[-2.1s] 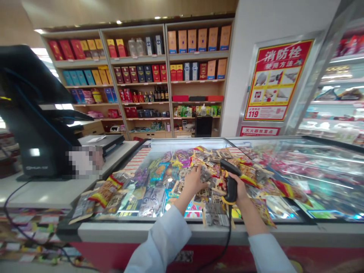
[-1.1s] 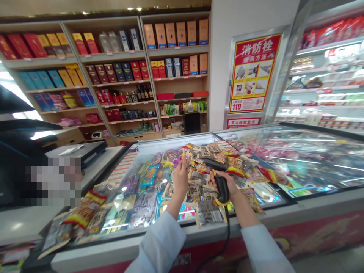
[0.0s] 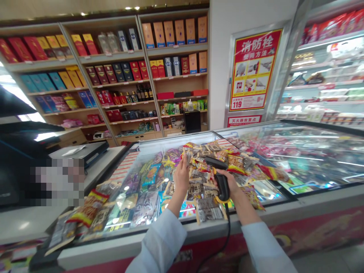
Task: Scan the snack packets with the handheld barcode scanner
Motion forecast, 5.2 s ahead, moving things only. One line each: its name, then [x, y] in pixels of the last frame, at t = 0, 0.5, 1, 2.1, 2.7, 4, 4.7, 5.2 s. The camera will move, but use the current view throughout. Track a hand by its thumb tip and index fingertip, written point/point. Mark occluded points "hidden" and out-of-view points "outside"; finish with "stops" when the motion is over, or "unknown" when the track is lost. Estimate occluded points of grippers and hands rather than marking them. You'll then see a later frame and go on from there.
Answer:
black and yellow barcode scanner: [222, 180] [226, 179] [153, 186] [130, 192] [155, 179] [221, 184] [221, 188] [221, 189]
clear tan-edged snack packet: [187, 158] [155, 155] [82, 188] [86, 197] hidden hidden hidden hidden
left hand: [187, 167]/[185, 154] [157, 164]/[149, 151] [87, 194]/[73, 182] [85, 197]/[89, 191] [100, 188]/[102, 181] [179, 157]/[188, 157] [177, 157]/[187, 156] [173, 155]/[179, 152]
right hand: [216, 170]/[214, 175] [219, 168]/[216, 171] [149, 176]/[147, 181] [130, 181]/[126, 187] [151, 169]/[147, 174] [217, 172]/[214, 178] [217, 174]/[212, 181] [216, 176]/[211, 182]

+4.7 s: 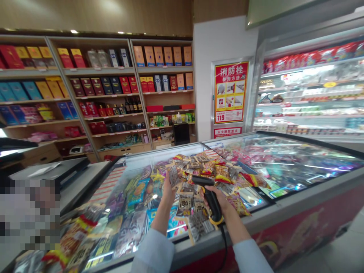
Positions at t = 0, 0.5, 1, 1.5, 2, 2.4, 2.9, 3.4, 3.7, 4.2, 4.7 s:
black and yellow barcode scanner: [211, 199] [211, 200] [213, 194] [177, 201] [121, 219] [121, 221] [120, 220] [154, 200] [197, 186] [218, 186] [217, 188]
clear tan-edged snack packet: [173, 176] [169, 174] [150, 181] [127, 189] [64, 224] [67, 221] stops
clear tan-edged snack packet: hidden hidden hidden hidden hidden hidden hidden hidden hidden [184, 187] [183, 179]
left hand: [168, 171]/[177, 169] [163, 169]/[170, 166] unknown
right hand: [206, 186]/[202, 193] [205, 187]/[202, 194] [209, 184]/[205, 190] [175, 188]/[170, 195] [121, 202]/[115, 211] [121, 206]/[114, 214] [120, 206]/[114, 215] [154, 187]/[148, 193] [196, 175]/[191, 180] [218, 176]/[213, 179] [216, 178]/[211, 182]

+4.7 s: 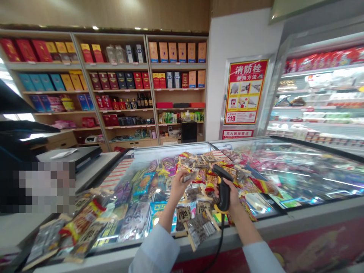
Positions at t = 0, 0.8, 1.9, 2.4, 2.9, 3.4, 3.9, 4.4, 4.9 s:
black and yellow barcode scanner: [224, 190] [222, 195] [199, 192] [135, 202] [122, 209] [122, 209] [122, 211] [142, 203] [211, 179]
clear tan-edged snack packet: [188, 177] [181, 172] [148, 174] [74, 201] [73, 209] [79, 207] [78, 208] [75, 209] [72, 211]
left hand: [191, 180]/[188, 174] [183, 176]/[182, 166] [148, 177]/[142, 165] [73, 204]/[68, 192] [70, 212]/[59, 206] [70, 216]/[73, 207] [70, 215]/[72, 207] [77, 207]/[71, 200] [166, 179]/[161, 167]
right hand: [223, 179]/[217, 183] [220, 184]/[214, 189] [197, 180]/[193, 183] [133, 188]/[129, 193] [122, 198]/[116, 205] [123, 197]/[119, 203] [121, 199]/[117, 205] [141, 192]/[136, 197] [211, 168]/[205, 171]

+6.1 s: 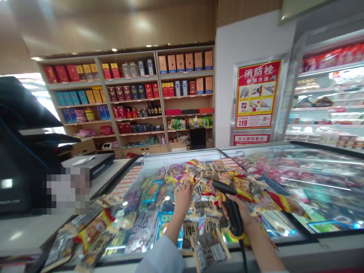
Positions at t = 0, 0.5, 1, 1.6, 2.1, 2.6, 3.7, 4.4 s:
black and yellow barcode scanner: [231, 206] [232, 205] [228, 206] [230, 208] [233, 205] [200, 204] [135, 220] [136, 220]
clear tan-edged snack packet: [187, 187] [185, 179] [182, 176] [182, 174] [181, 175] [155, 188] [79, 214] [82, 214]
left hand: [191, 188]/[192, 184] [188, 182]/[182, 173] [186, 179]/[175, 170] [185, 179]/[174, 169] [185, 179]/[175, 169] [151, 191]/[150, 177] [85, 222]/[80, 211] [86, 222]/[82, 213]
right hand: [225, 194]/[219, 199] [229, 194]/[222, 198] [225, 195]/[222, 202] [226, 198]/[221, 199] [231, 194]/[221, 195] [201, 191]/[191, 189] [136, 207]/[126, 213] [138, 206]/[130, 213]

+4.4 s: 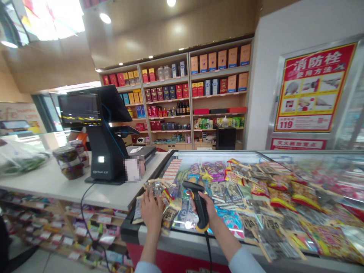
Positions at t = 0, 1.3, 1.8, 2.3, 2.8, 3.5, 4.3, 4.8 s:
black and yellow barcode scanner: [198, 203] [304, 209] [306, 210] [308, 213] [305, 217] [304, 221] [309, 220] [245, 207]
clear tan-edged snack packet: hidden [254, 193] [256, 199] [236, 176] [237, 172] [238, 171] [229, 173] [168, 183]
left hand: [158, 196]/[153, 189] [256, 199]/[252, 186] [258, 204]/[249, 199] [240, 182]/[224, 171] [239, 182]/[228, 166] [239, 180]/[228, 165] [233, 182]/[219, 164] [178, 191]/[164, 175]
right hand: [199, 192]/[191, 196] [305, 198]/[290, 198] [307, 200]/[289, 196] [308, 201]/[290, 199] [304, 205]/[289, 207] [301, 208]/[282, 208] [302, 205]/[287, 204] [244, 194]/[236, 198]

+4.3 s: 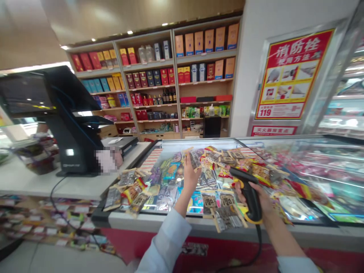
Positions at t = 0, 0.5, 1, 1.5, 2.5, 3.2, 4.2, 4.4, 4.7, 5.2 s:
black and yellow barcode scanner: [249, 194] [200, 188] [168, 188] [163, 190] [163, 189] [164, 189] [210, 177] [237, 176] [254, 175] [252, 175]
clear tan-edged snack packet: [192, 159] [139, 171] [128, 182] [128, 183] [130, 179] stops
left hand: [199, 167]/[188, 152] [147, 179]/[134, 165] [132, 189]/[118, 178] [133, 189]/[123, 179] [136, 185]/[127, 176] [129, 186]/[123, 179] [171, 172]/[165, 162] [193, 170]/[187, 159] [211, 166]/[205, 154] [210, 158]/[206, 150]
right hand: [247, 183]/[237, 183] [200, 177]/[194, 181] [168, 177]/[163, 183] [162, 180]/[158, 186] [163, 179]/[159, 185] [163, 179]/[159, 183] [211, 167]/[205, 170] [237, 166]/[230, 169] [255, 167]/[247, 167] [252, 166]/[245, 168]

